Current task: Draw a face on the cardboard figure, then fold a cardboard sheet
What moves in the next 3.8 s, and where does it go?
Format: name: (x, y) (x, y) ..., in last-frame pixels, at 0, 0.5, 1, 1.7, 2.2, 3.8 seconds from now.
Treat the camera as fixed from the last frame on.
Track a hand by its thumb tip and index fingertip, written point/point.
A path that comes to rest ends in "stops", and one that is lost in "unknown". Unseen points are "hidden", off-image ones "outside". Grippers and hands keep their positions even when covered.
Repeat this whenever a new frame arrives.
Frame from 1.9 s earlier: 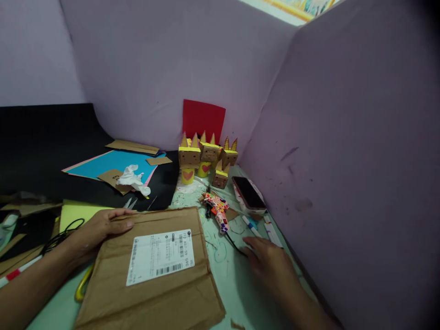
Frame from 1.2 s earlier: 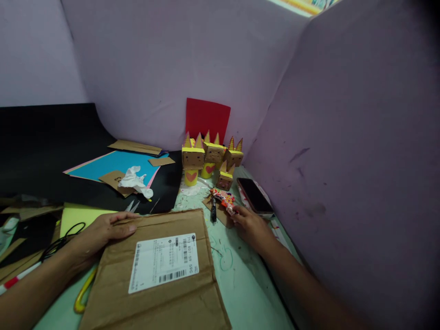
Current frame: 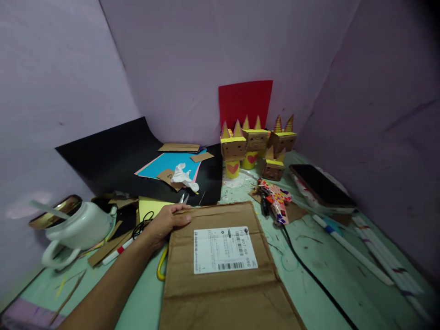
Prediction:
brown cardboard sheet with shipping label: (223, 266) (224, 263) (223, 259) (240, 260) (241, 248) (244, 282)
left hand: (194, 219)/(193, 211) (198, 213)/(194, 205) outside/(231, 293) (219, 326)/(241, 314) (229, 291)/(229, 303) unknown

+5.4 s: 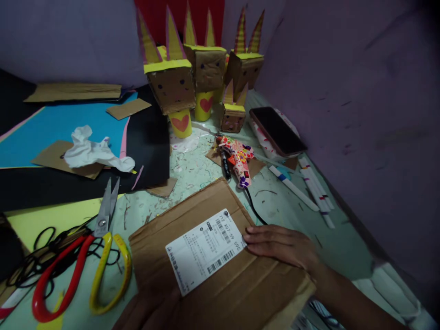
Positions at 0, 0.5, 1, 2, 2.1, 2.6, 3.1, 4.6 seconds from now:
brown cardboard sheet with shipping label: (214, 266) (213, 263) (215, 287) (219, 288) (219, 288) (219, 288) (221, 282) (201, 246)
right hand: (266, 260)/(246, 250) (266, 255)/(245, 245) (282, 287)/(256, 276) (277, 282)/(254, 268) (276, 281)/(254, 268) (275, 281)/(254, 268) (282, 270)/(258, 258) (251, 309)/(224, 295)

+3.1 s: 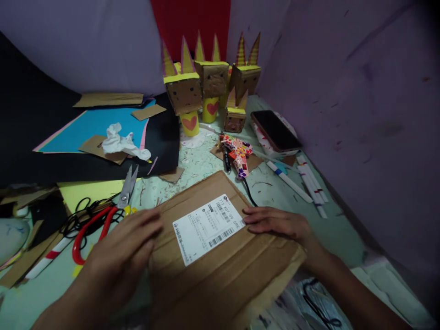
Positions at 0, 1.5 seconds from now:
brown cardboard sheet with shipping label: (215, 246) (201, 221)
left hand: (155, 246)/(166, 224) (182, 282)/(191, 258)
right hand: (267, 239)/(248, 232) (240, 272)/(218, 259)

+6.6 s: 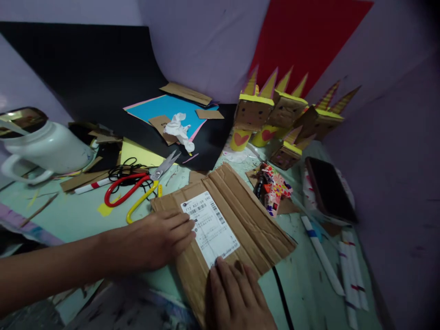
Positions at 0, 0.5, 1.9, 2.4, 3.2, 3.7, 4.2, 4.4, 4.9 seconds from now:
brown cardboard sheet with shipping label: (217, 234) (218, 232) (218, 232) (219, 232) (208, 233) (218, 230) (204, 217) (209, 221) (210, 220)
left hand: (183, 242)/(193, 237) (180, 235)/(197, 223) (161, 249)/(195, 213) (162, 249)/(195, 214) (169, 210)/(190, 210) (164, 165)/(195, 146) (168, 278)/(198, 259) (172, 276)/(195, 258) (177, 278)/(194, 265)

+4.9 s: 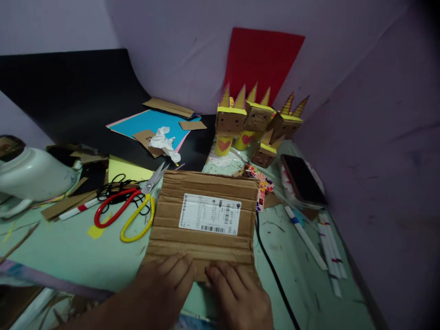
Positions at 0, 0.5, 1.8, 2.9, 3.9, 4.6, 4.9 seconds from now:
brown cardboard sheet with shipping label: (205, 225) (208, 217) (211, 217) (209, 217) (208, 235) (208, 225) (206, 225)
right hand: (218, 284)/(206, 270) (211, 245)/(210, 252) (218, 226)/(219, 236) (214, 243)/(210, 233) (215, 267)/(210, 250) (216, 230)/(215, 234) (214, 227)/(219, 233)

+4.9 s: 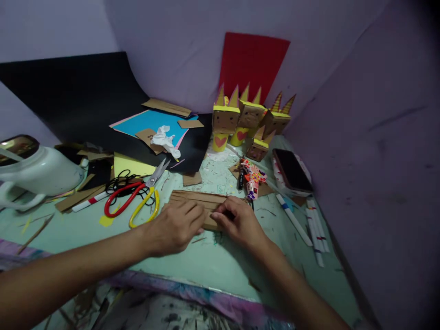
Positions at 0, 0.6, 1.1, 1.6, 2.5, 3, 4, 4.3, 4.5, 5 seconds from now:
brown cardboard sheet with shipping label: (206, 211) (210, 205) (211, 202) (210, 205) (231, 203) (218, 212) (221, 191) (212, 207) (204, 222) (199, 232)
left hand: (202, 223)/(204, 215) (198, 208)/(202, 210) (209, 190)/(206, 193) (210, 206)/(202, 201) (229, 212)/(217, 217) (218, 239)/(217, 223) unknown
right hand: (214, 213)/(218, 218) (219, 211)/(217, 209) (218, 193)/(220, 197) (220, 198)/(220, 203) (254, 174)/(250, 178) (240, 184)/(235, 190) (256, 175)/(249, 169) unknown

